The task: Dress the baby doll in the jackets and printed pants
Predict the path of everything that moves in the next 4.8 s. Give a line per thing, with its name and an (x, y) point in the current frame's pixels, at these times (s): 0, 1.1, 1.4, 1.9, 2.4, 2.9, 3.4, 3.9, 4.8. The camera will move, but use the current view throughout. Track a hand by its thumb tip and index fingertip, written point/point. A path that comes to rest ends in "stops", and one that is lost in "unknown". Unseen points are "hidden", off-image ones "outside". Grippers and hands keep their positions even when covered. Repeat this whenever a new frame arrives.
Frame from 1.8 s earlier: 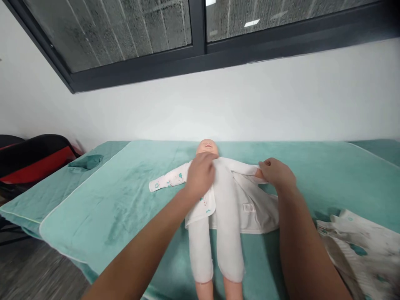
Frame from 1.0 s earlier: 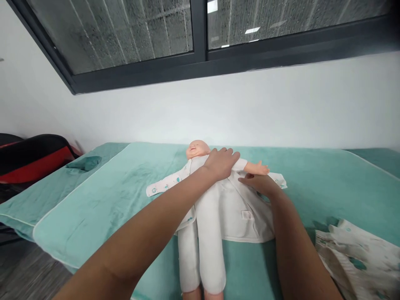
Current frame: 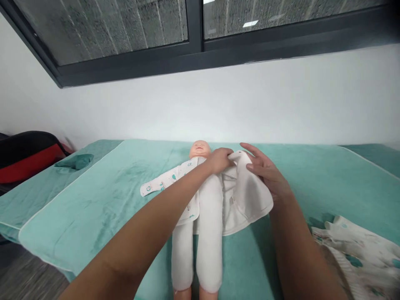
baby doll: (201, 198) (200, 212) (200, 212) (200, 211) (203, 193) stops
white printed baby jacket: (224, 188) (208, 189) (204, 191) (202, 191) (204, 176) (204, 177) (207, 175) (206, 177) (198, 178)
left hand: (232, 164)/(233, 162) (202, 174)/(215, 167) (181, 196)/(183, 187) (184, 205)/(186, 188) (189, 185)/(190, 168) (173, 184)/(177, 174) (154, 176)/(159, 166) (149, 174)/(153, 168) (146, 174)/(150, 168)
right hand: (244, 165)/(239, 145) (215, 237)/(209, 233) (278, 280)/(271, 268) (233, 202)/(239, 196) (223, 176)/(224, 172) (242, 192)/(244, 188) (264, 180)/(261, 171) (231, 165)/(230, 160) (199, 190)/(203, 177)

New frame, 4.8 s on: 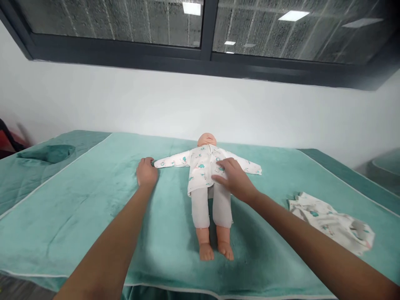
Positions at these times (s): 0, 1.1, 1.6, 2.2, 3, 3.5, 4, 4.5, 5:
baby doll: (209, 182) (209, 182) (209, 182) (209, 182) (209, 182) (213, 180) (210, 177) (213, 179) (215, 174)
white printed baby jacket: (208, 167) (213, 168) (213, 168) (213, 170) (215, 170) (215, 170) (212, 165) (216, 166) (216, 160)
white printed baby pants: (333, 222) hidden (306, 232) (306, 232) (295, 230) (287, 227) stops
left hand: (151, 166)/(154, 161) (177, 190)/(177, 179) (192, 197)/(191, 198) (187, 197)/(187, 197) (221, 264)/(214, 228) (224, 248)/(227, 225) unknown

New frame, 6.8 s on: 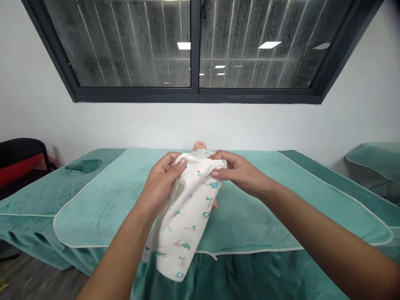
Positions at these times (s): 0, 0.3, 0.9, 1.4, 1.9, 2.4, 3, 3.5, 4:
white printed baby pants: (186, 212) (201, 209) (198, 226) (196, 228) (199, 239) (204, 215) (202, 202) stops
left hand: (188, 161)/(187, 165) (202, 194)/(199, 197) (201, 193)/(203, 190) (194, 198)/(198, 196) (202, 210)/(203, 207) (214, 195)/(215, 193) (208, 177)/(209, 176) (208, 176)/(207, 173) (197, 174)/(199, 175)
right hand: (211, 173)/(212, 172) (210, 164)/(211, 165) (201, 181)/(197, 186) (200, 218)/(194, 216) (210, 229)/(204, 226) (222, 195)/(219, 194) (222, 181)/(222, 183) (221, 179)/(220, 176) (201, 176)/(203, 177)

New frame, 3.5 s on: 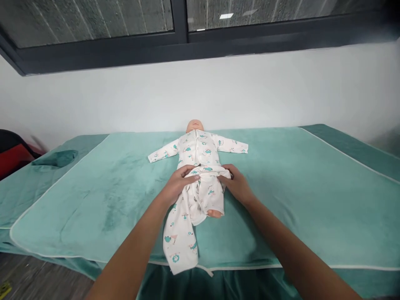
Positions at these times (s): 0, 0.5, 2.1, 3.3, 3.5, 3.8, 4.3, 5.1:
white printed baby pants: (194, 207) (189, 202) (190, 201) (199, 209) (207, 220) (202, 222) (200, 217) (193, 207)
left hand: (199, 177)/(199, 170) (183, 173)/(187, 172) (184, 177)/(190, 179) (192, 194)/(189, 189) (196, 213)/(192, 212) (188, 212)/(188, 219) (182, 206)/(185, 204) (176, 184)/(177, 186)
right hand: (219, 176)/(219, 171) (187, 177)/(193, 177) (190, 181)/(185, 178) (193, 187)/(194, 189) (198, 192)/(197, 195) (197, 192)/(201, 194) (193, 199)/(196, 194) (190, 189)/(188, 185)

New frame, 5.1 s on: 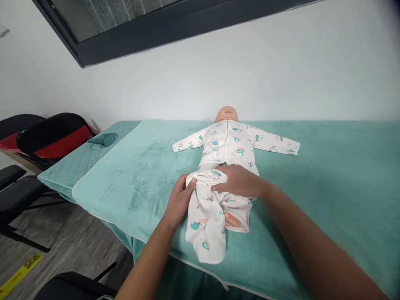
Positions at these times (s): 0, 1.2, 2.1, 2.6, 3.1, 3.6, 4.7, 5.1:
white printed baby pants: (214, 208) (217, 207) (214, 204) (218, 207) (215, 201) (217, 199) (218, 197) (218, 196)
left hand: (197, 179)/(198, 181) (200, 203)/(205, 187) (200, 166)/(196, 166) (197, 197)/(193, 207) (196, 174)/(193, 184) (194, 184)/(190, 194) (196, 184)/(194, 197) (196, 188)/(196, 200)
right hand: (213, 187)/(211, 181) (211, 179)/(209, 179) (213, 197)/(210, 185) (215, 187)/(219, 189) (215, 182)/(213, 184) (215, 175)/(212, 176) (216, 178)/(212, 178) (218, 178)/(215, 179)

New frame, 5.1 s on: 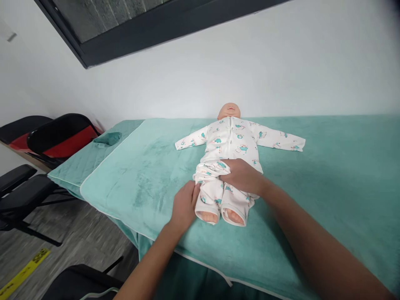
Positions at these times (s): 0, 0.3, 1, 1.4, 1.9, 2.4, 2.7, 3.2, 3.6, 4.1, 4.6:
left hand: (200, 185)/(199, 197) (199, 182)/(197, 185) (198, 184)/(199, 182) (202, 158)/(202, 154) (217, 147)/(215, 152) unknown
right hand: (221, 175)/(218, 177) (222, 173)/(224, 175) (222, 173)/(227, 172) (226, 159)/(235, 154) (237, 149)/(239, 153) (288, 152)/(299, 160) (238, 173)/(247, 178) (241, 191)/(243, 191) (249, 191)/(247, 196) (232, 202)/(234, 198) (244, 187)/(244, 187)

